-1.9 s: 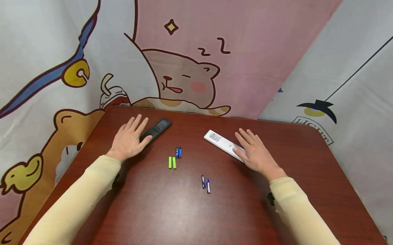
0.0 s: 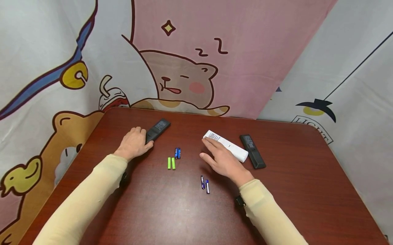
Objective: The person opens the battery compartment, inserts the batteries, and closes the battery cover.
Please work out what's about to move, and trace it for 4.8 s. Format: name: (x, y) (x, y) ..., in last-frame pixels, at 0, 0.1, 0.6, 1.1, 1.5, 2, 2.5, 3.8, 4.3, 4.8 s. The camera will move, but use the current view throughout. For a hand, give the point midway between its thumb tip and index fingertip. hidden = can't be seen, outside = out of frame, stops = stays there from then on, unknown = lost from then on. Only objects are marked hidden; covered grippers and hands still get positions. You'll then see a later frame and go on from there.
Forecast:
black remote control: (155, 131) (155, 131) (156, 130) (163, 125) (171, 127) (177, 130) stops
left hand: (151, 138) (151, 138) (153, 137) (163, 133) (172, 137) (177, 138) (179, 136) (180, 124) stops
right hand: (206, 147) (205, 147) (200, 146) (200, 143) (194, 142) (188, 143) (187, 143) (185, 147) (183, 148) (182, 148)

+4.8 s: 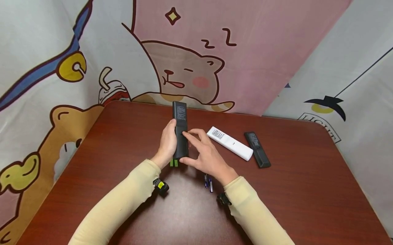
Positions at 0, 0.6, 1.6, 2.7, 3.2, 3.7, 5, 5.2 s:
black remote control: (181, 130) (181, 131) (186, 132) (185, 131) (183, 131) (180, 130) (174, 128) (172, 127)
black battery cover: (182, 143) (182, 143) (187, 142) (188, 145) (190, 146) (196, 146) (206, 157) (206, 158)
left hand: (182, 119) (183, 123) (189, 125) (187, 123) (186, 123) (183, 120) (175, 115) (174, 115)
right hand: (185, 147) (184, 145) (190, 144) (196, 138) (200, 138) (205, 140) (215, 150) (215, 152)

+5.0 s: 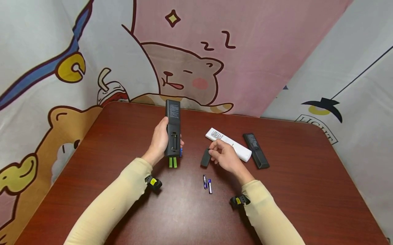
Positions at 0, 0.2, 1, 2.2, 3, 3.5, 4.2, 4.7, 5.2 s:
black remote control: (173, 129) (172, 128) (170, 128) (169, 128) (166, 128) (164, 128) (160, 128) stops
left hand: (174, 116) (173, 116) (172, 116) (170, 116) (167, 116) (165, 115) (160, 116) stops
right hand: (214, 151) (214, 153) (213, 155) (201, 155) (186, 160) (179, 162) (174, 162) stops

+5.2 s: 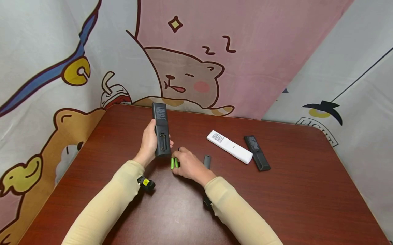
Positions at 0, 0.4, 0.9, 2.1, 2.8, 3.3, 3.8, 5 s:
black remote control: (161, 129) (162, 131) (162, 132) (169, 135) (173, 137) stops
green battery: (173, 163) (173, 163) (177, 160) (179, 151) (177, 148) (176, 147) (174, 149) (171, 148)
left hand: (162, 118) (162, 118) (162, 121) (170, 126) (174, 128) (176, 128) (177, 129) (174, 125)
right hand: (176, 165) (176, 165) (181, 162) (183, 153) (181, 150) (180, 149) (179, 148) (178, 146)

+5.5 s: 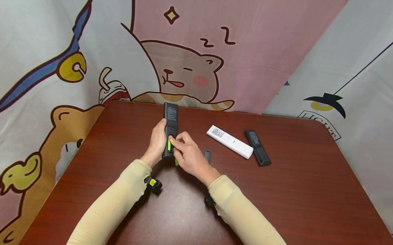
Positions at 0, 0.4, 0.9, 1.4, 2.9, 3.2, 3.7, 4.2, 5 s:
black remote control: (171, 131) (169, 129) (164, 128) (162, 127) (163, 126) (163, 126) (162, 126) (163, 126) (165, 127)
green battery: (170, 144) (168, 142) (163, 140) stops
left hand: (172, 121) (170, 119) (164, 117) (164, 115) (164, 114) (163, 114) (163, 114) (164, 115) (165, 116)
right hand: (176, 143) (176, 143) (179, 148) (179, 157) (178, 166) (179, 166) (179, 167) (179, 166) (183, 160)

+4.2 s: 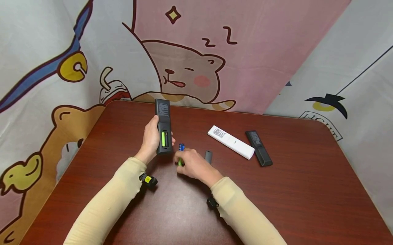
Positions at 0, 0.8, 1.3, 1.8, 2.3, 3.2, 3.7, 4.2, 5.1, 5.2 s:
black remote control: (164, 127) (166, 127) (167, 128) (168, 128) (169, 129) (173, 130) stops
green battery: (163, 140) (165, 140) (166, 140) (167, 141) (168, 141) (171, 143) stops
green battery: (180, 163) (182, 157) (182, 155) (180, 154) (179, 153) (177, 151) (176, 149) (176, 146) stops
left hand: (165, 115) (167, 116) (167, 116) (168, 117) (170, 119) (175, 120) stops
right hand: (180, 166) (184, 160) (184, 158) (183, 156) (181, 155) (178, 154) (178, 153) (179, 151) (183, 152) (183, 153)

